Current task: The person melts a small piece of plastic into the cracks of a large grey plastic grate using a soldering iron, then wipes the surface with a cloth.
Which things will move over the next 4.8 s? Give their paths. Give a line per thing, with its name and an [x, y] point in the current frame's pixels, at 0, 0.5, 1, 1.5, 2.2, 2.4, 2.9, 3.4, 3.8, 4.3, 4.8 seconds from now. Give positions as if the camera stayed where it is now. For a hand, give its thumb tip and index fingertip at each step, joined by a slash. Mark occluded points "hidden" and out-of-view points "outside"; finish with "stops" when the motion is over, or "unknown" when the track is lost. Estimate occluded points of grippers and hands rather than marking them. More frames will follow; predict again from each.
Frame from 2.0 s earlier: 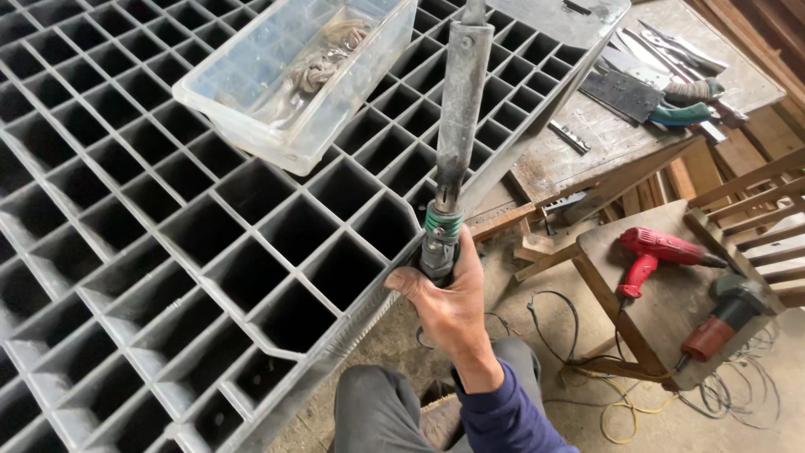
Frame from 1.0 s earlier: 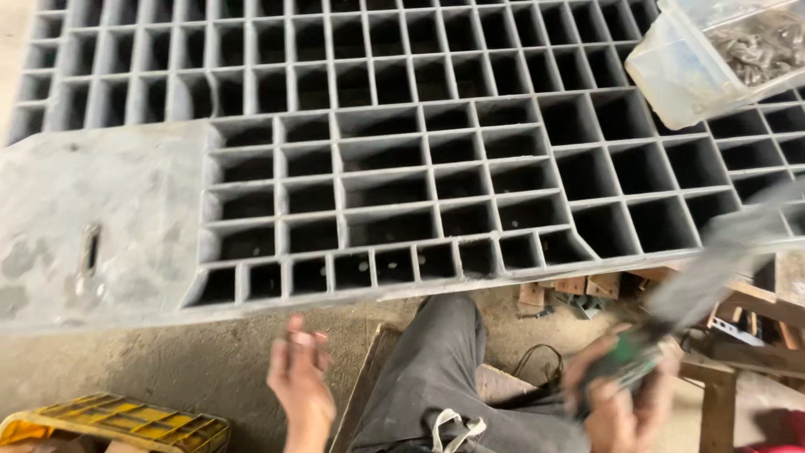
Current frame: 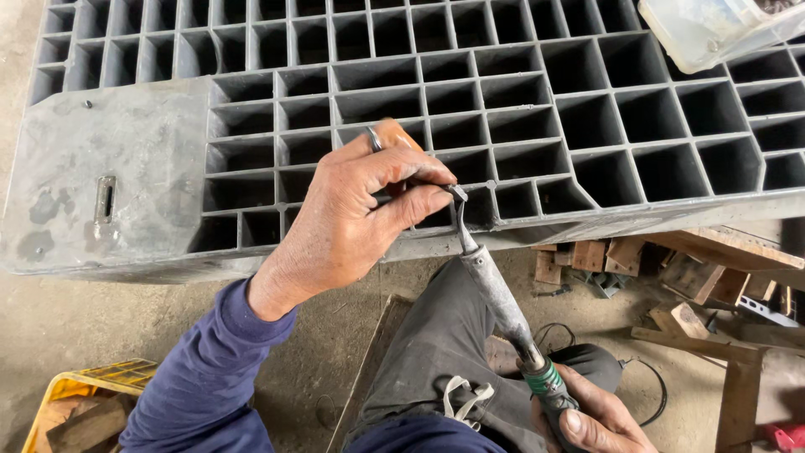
soldering iron with green collar: [516, 333] [518, 338] [518, 342] [555, 333] [576, 341] [570, 336] [562, 330] [554, 350] [542, 329] [525, 317] [504, 314]
small dark plastic piece: [450, 190] [457, 190] [456, 198] [488, 219] [489, 225] [485, 227] [485, 222] [481, 224] [485, 200] [476, 216] [478, 222]
left hand: [446, 199]/[449, 183] [449, 202]/[453, 189] [444, 206]/[449, 194] [481, 225]/[474, 207] [475, 222]/[455, 218] [478, 224]/[457, 222] [478, 222]/[459, 224] [481, 227]/[463, 222] [465, 218]/[461, 201] [477, 222]/[458, 217] [480, 226]/[465, 221]
right hand: [575, 413]/[536, 372] [579, 423]/[550, 384] [574, 432]/[545, 390] [611, 432]/[570, 383] [583, 440]/[559, 370] [578, 434]/[557, 367] [566, 422]/[546, 357] [533, 425]/[549, 378] [527, 408]/[525, 357] [503, 395]/[554, 347] [506, 377]/[532, 339]

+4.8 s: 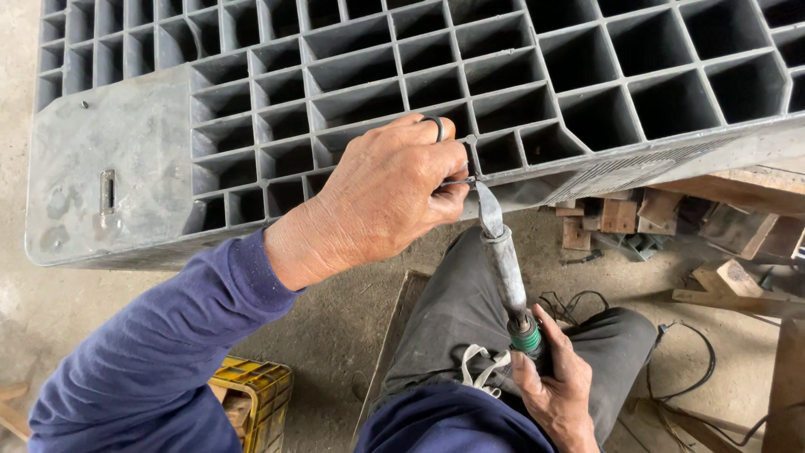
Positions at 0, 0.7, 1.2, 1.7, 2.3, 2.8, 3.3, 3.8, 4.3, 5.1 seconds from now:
right hand: [515, 350]/[541, 311] [505, 345]/[526, 300] [501, 336]/[522, 294] [506, 337]/[531, 294] [506, 340]/[529, 296] [506, 341]/[533, 297] [515, 347]/[526, 318] [513, 343]/[524, 313] [512, 343]/[524, 314] [506, 332]/[527, 296]

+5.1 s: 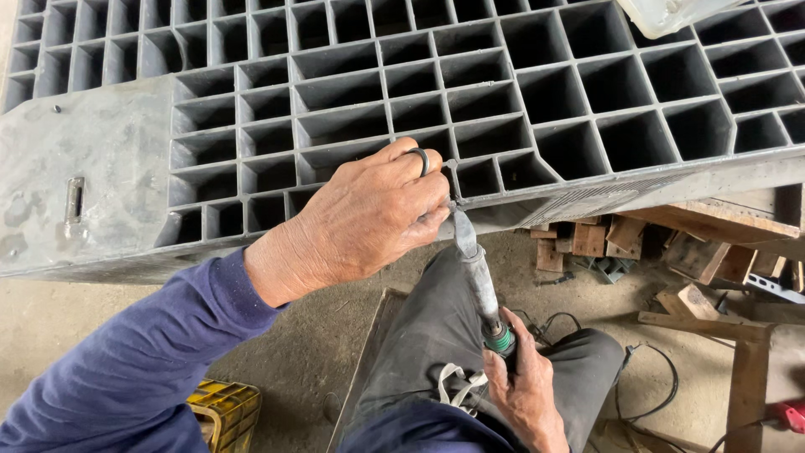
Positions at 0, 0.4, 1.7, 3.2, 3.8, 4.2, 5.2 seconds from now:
left hand: [444, 215]/[432, 203] [442, 217]/[431, 203] [443, 219]/[431, 206] [438, 214]/[423, 209] [442, 218]/[424, 207] [446, 224]/[428, 214] [438, 226]/[418, 218]
right hand: [488, 348]/[509, 312] [490, 346]/[510, 309] [487, 346]/[508, 309] [488, 350]/[502, 321] [482, 347]/[496, 315] [481, 342]/[498, 307] [474, 340]/[495, 309]

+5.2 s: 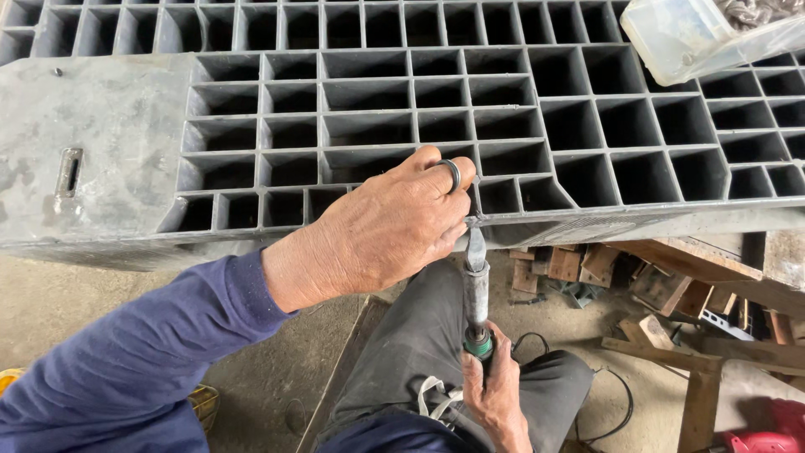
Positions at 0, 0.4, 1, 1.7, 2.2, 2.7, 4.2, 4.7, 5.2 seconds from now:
soldering iron with green collar: [477, 303] [476, 303] [472, 304] [472, 304] [473, 305] [497, 319] [543, 302] [543, 295] [549, 291]
right hand: [467, 351]/[488, 322] [467, 350]/[486, 322] [464, 349]/[482, 320] [463, 351]/[480, 322] [464, 351]/[481, 321] [502, 365]/[523, 339] [571, 339]/[599, 292] [578, 334]/[607, 282] [589, 331]/[611, 273]

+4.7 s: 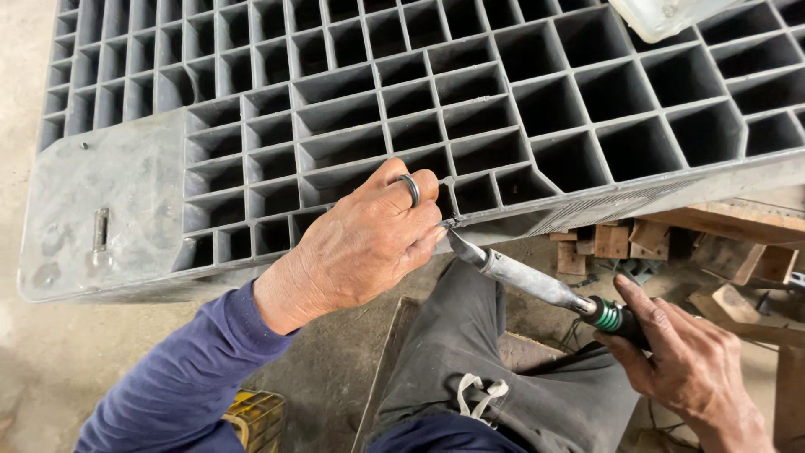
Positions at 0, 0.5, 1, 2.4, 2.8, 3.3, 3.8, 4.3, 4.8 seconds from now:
soldering iron with green collar: [556, 293] [563, 288] [562, 285] [501, 314] [502, 309] [492, 308] [505, 315] [513, 306] [511, 301]
left hand: [443, 239]/[423, 235] [441, 245]/[425, 234] [441, 246]/[425, 236] [443, 240]/[424, 237] [442, 241]/[424, 237] [443, 241]/[423, 237] [442, 240]/[425, 234] [427, 241]/[415, 222] [421, 241]/[411, 233]
right hand: [599, 332]/[625, 274] [611, 329]/[629, 264] [613, 329]/[632, 263] [520, 362]/[535, 327] [519, 357]/[534, 324] [506, 353]/[517, 322] [517, 367]/[527, 336] [522, 364]/[538, 332] [517, 363]/[532, 329]

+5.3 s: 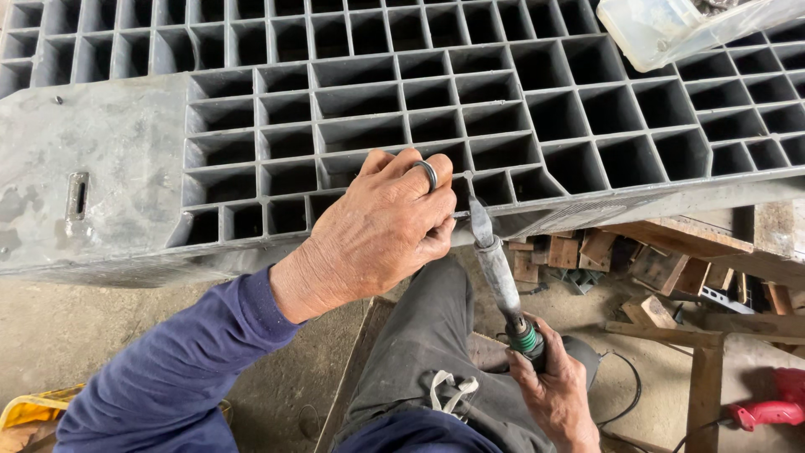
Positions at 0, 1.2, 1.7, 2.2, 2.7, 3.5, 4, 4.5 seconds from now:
soldering iron with green collar: [506, 294] [757, 213] outside outside outside outside outside [525, 113]
small wet grey cloth: hidden outside outside outside outside outside outside [442, 132]
left hand: [448, 224]/[439, 216] [646, 215]/[615, 200] [727, 191]/[736, 166] outside outside outside outside [428, 170]/[452, 124]
right hand: [510, 353]/[528, 316] [645, 322]/[645, 265] outside/[779, 122] outside outside outside [625, 38]/[591, 39] [542, 235]/[515, 171]

